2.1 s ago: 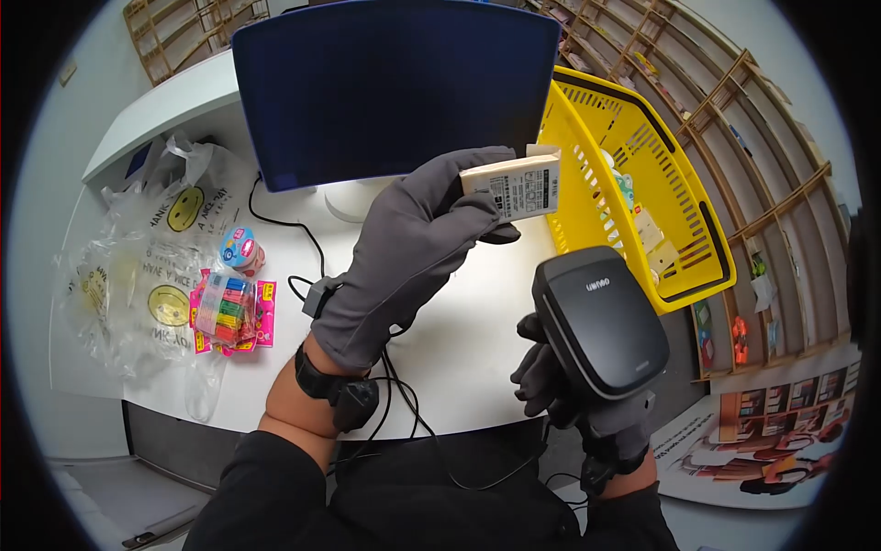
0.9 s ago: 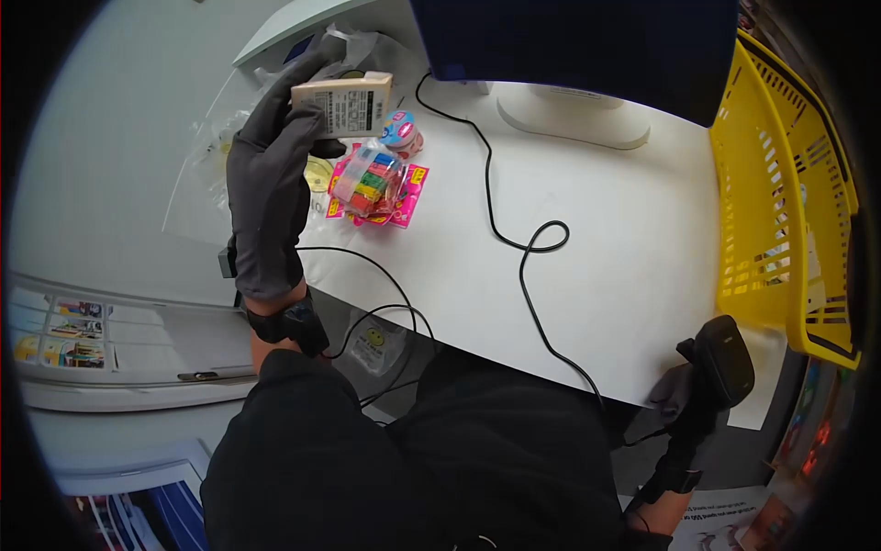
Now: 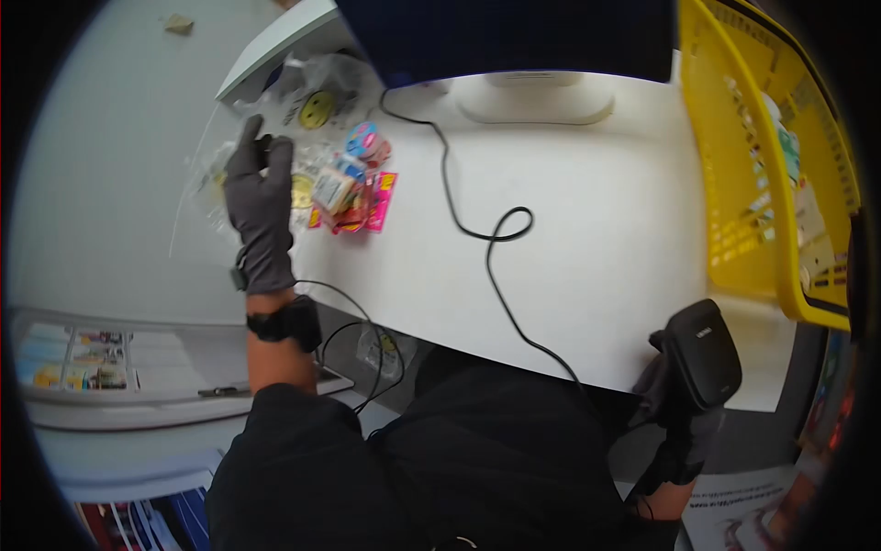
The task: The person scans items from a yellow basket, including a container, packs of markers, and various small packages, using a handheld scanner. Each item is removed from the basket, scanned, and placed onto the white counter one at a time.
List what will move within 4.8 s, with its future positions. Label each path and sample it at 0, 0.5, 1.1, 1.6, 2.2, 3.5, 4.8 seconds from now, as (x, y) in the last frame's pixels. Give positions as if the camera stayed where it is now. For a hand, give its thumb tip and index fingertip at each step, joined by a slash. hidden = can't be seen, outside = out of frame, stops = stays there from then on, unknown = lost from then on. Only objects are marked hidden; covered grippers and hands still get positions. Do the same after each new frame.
black handheld barcode scanner: (702, 354) (690, 361) (701, 367) (696, 359) (705, 326) (713, 324) (688, 353)
teal patterned packet: hidden hidden (808, 186) hidden (563, 34) (364, 49) (325, 185)
right hand: (684, 365)/(655, 335) (680, 437)/(670, 387) (694, 433)/(676, 398) (686, 427)/(669, 385) (697, 374)/(670, 329) (708, 339)/(663, 317) (669, 375)/(647, 347)

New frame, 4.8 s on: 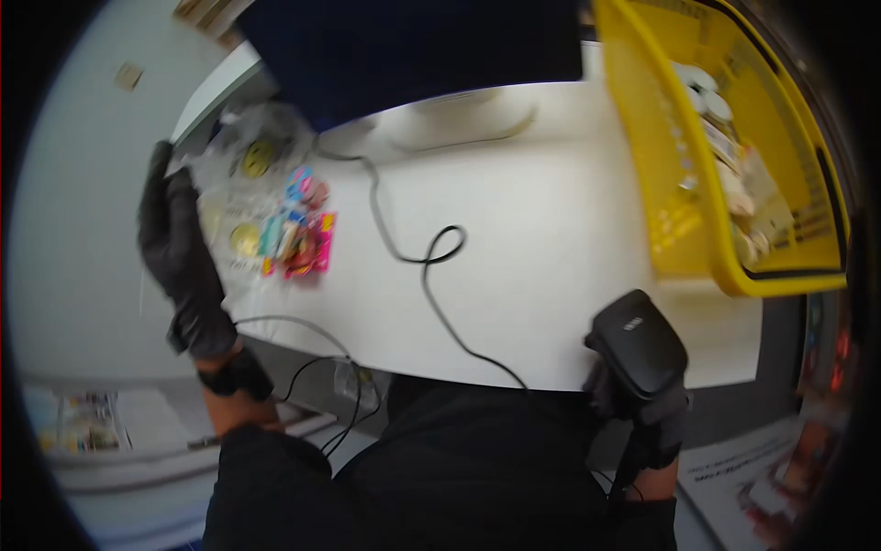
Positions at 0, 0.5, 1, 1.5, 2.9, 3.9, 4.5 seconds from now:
black handheld barcode scanner: (639, 344) (630, 354) (656, 359) (633, 347) (604, 297) (648, 316) (646, 325)
small beige labeled box: (717, 143) (717, 143) (728, 150) (800, 134) (466, 117) (283, 302) (291, 306)
left hand: (180, 183)/(165, 153) (776, 88)/(781, 100) (721, 153)/(726, 136) (792, 159)/(791, 115) (392, 111)/(537, 79) (297, 320)/(277, 288) (272, 314)/(253, 306)
right hand: (619, 370)/(596, 345) (638, 424)/(612, 388) (666, 419)/(635, 390) (636, 415)/(613, 379) (554, 298)/(514, 300) (643, 332)/(605, 321) (641, 348)/(600, 323)

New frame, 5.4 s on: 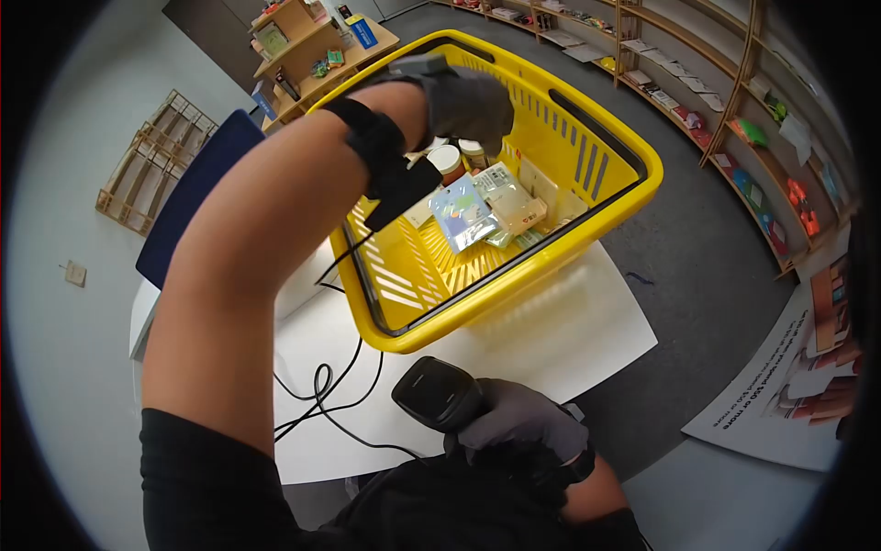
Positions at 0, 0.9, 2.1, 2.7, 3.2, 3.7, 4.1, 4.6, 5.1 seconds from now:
black handheld barcode scanner: (438, 394) (438, 390) (437, 380) (330, 406) (353, 400) (514, 378) (467, 392) (465, 408) (449, 407)
small beige labeled box: (518, 209) hidden (265, 277) (253, 307) (259, 319) (213, 427) (254, 450) stops
left hand: (488, 151)/(505, 132) (517, 192)/(514, 189) (274, 301)/(259, 263) (279, 322)/(224, 255) (289, 323)/(232, 284) (220, 446)/(203, 435) (262, 460)/(252, 456) (190, 439)/(156, 410) (477, 177)/(500, 148)
right hand: (466, 440)/(439, 423) (462, 428)/(448, 424) (454, 432)/(425, 396) (296, 409)/(339, 408) (344, 428)/(358, 415) (483, 421)/(489, 389) (466, 417)/(453, 404) (518, 465)/(481, 460) (481, 456)/(459, 445)

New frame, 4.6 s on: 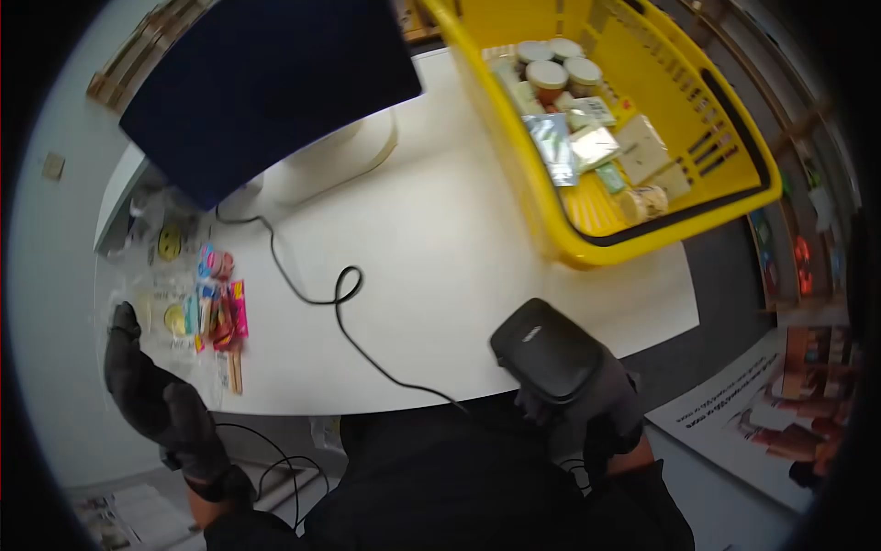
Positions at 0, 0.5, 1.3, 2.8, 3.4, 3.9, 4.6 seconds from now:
black handheld barcode scanner: (545, 350) (546, 347) (542, 351) (558, 392) (479, 320) (586, 346) (603, 323)
pale green hang-tab pack: (593, 146) (593, 146) (590, 155) (375, 118) (372, 117) (178, 294) (223, 369)
left hand: (161, 371)/(114, 328) (630, 107)/(642, 91) (584, 127)/(608, 130) (343, 138)/(334, 80) (347, 140)/(335, 82) (168, 317)/(142, 267) (212, 369)/(198, 359)
right hand: (597, 421)/(557, 412) (576, 409)/(544, 393) (571, 404)/(537, 385) (495, 408)/(490, 372) (409, 327)/(419, 321) (540, 376)/(536, 343) (569, 351)/(557, 328)

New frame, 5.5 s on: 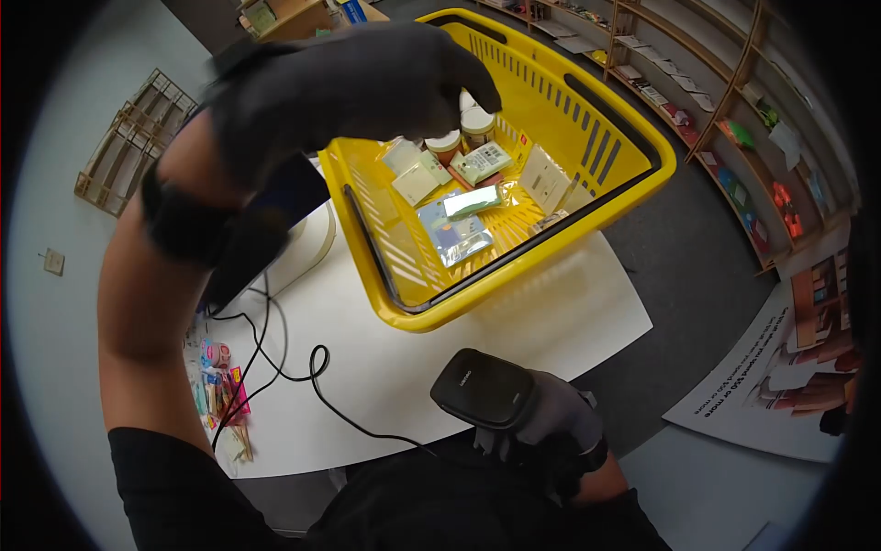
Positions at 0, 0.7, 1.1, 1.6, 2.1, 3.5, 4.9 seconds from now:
black handheld barcode scanner: (483, 390) (481, 384) (473, 380) (446, 359) (336, 355) (503, 364) (473, 383)
pale green hang-tab pack: (480, 163) (471, 166) (458, 62) (281, 251) (310, 247) (225, 449) hidden
left hand: (432, 117)/(474, 105) (472, 152)/(489, 148) (397, 102)/(404, 53) (264, 273)/(284, 258) (277, 277)/(305, 254) (221, 446)/(222, 442) (536, 173)/(531, 183)
right hand: (523, 452)/(482, 433) (524, 434)/(469, 405) (513, 427)/(462, 397) (452, 406)/(439, 371) (300, 364)/(334, 360) (486, 388)/(476, 361) (507, 424)/(487, 418)

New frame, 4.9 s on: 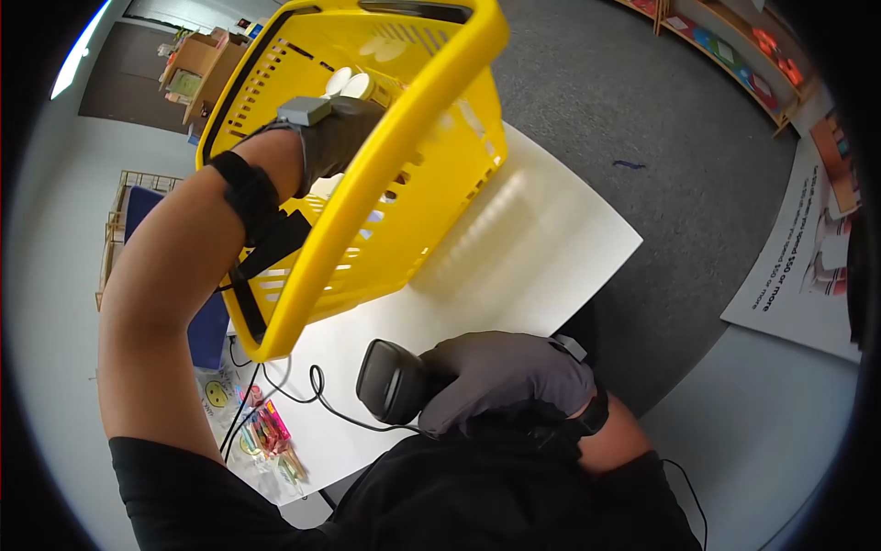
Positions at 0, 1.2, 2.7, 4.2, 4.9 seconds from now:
black handheld barcode scanner: (391, 382) (377, 378) (449, 330) (424, 375) (387, 400)
small dark green packet: hidden (259, 330) (262, 474) (238, 473) hidden
left hand: (400, 118)/(411, 128) (196, 355)/(198, 324) (230, 480)/(228, 470) (174, 480)/(155, 470) (391, 128)/(404, 82)
right hand: (429, 424)/(429, 413) (391, 444)/(387, 390) (454, 361)/(450, 348) (424, 384)/(417, 391) (427, 438)/(419, 427)

